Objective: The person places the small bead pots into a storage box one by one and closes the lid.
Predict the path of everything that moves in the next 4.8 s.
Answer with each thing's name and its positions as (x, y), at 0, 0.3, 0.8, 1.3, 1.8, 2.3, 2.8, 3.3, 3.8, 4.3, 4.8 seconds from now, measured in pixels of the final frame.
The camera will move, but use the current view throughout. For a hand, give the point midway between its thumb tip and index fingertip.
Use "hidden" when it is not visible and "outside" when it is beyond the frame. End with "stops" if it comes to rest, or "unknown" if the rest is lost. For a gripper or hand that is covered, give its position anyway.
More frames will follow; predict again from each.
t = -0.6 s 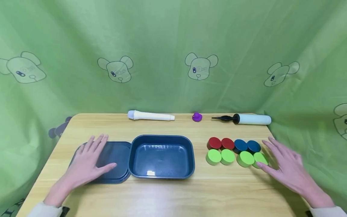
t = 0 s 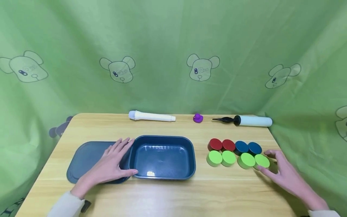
small green bead pot: (262, 162) (263, 161) (264, 161) (267, 155) (236, 150) (204, 145) (177, 143) (156, 144) (148, 147) (145, 147) (144, 147)
right hand: (268, 158) (266, 160) (269, 161) (273, 155) (244, 149) (212, 145) (185, 144) (164, 144) (156, 147) stops

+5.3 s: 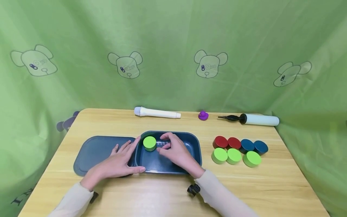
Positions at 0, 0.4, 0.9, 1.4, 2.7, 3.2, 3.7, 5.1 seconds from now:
small green bead pot: (252, 159) (252, 159) (252, 159) hidden (252, 158) (254, 157) (254, 154) (219, 137)
right hand: (168, 143) (182, 139) (206, 138) (234, 143) (256, 157) (257, 156) (259, 153) (227, 137)

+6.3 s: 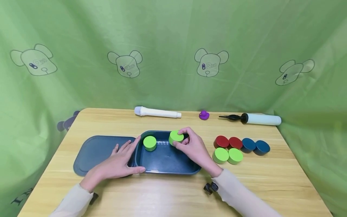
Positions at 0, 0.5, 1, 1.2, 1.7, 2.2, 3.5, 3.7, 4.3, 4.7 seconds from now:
small green bead pot: (176, 138) (167, 143) (165, 144) stops
right hand: (184, 138) (175, 144) (174, 146) (174, 145) (178, 143) (190, 139) (234, 149) (239, 152) (240, 156) (240, 156)

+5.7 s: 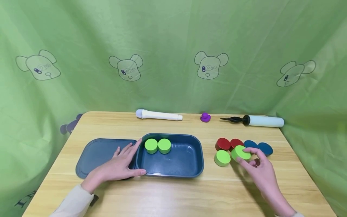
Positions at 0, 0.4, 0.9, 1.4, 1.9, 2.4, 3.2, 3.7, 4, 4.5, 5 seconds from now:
small green bead pot: (241, 154) (233, 149) (217, 143) (203, 140) (190, 141) (182, 141) (177, 147) stops
right hand: (247, 153) (240, 148) (225, 142) (210, 140) (198, 142) (190, 142) (185, 147) (186, 147) (187, 144) (194, 143) (211, 142)

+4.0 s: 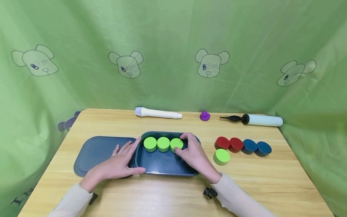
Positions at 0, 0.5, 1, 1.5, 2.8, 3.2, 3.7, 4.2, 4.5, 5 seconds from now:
small green bead pot: (221, 157) (221, 157) (221, 157) (221, 156) (219, 156) (217, 148) (203, 141) (194, 142) (190, 145) (189, 149)
right hand: (186, 142) (194, 141) (211, 141) (225, 149) (227, 153) (225, 146) (212, 140) (202, 143) (198, 147) (197, 151)

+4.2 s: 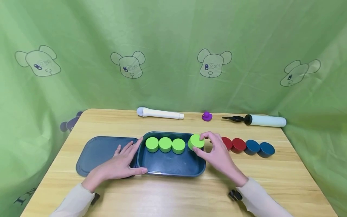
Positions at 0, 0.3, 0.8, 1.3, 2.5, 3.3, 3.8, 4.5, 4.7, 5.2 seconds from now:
small green bead pot: (196, 142) (192, 146) stops
small blue bead pot: (266, 150) (266, 150) (266, 150) (266, 150) (266, 150) (266, 150) (268, 149) (270, 148) (271, 147) (258, 144)
right hand: (205, 143) (200, 148) (199, 151) (200, 151) (235, 142) (266, 141) (271, 149) (274, 148) (274, 147) (263, 143)

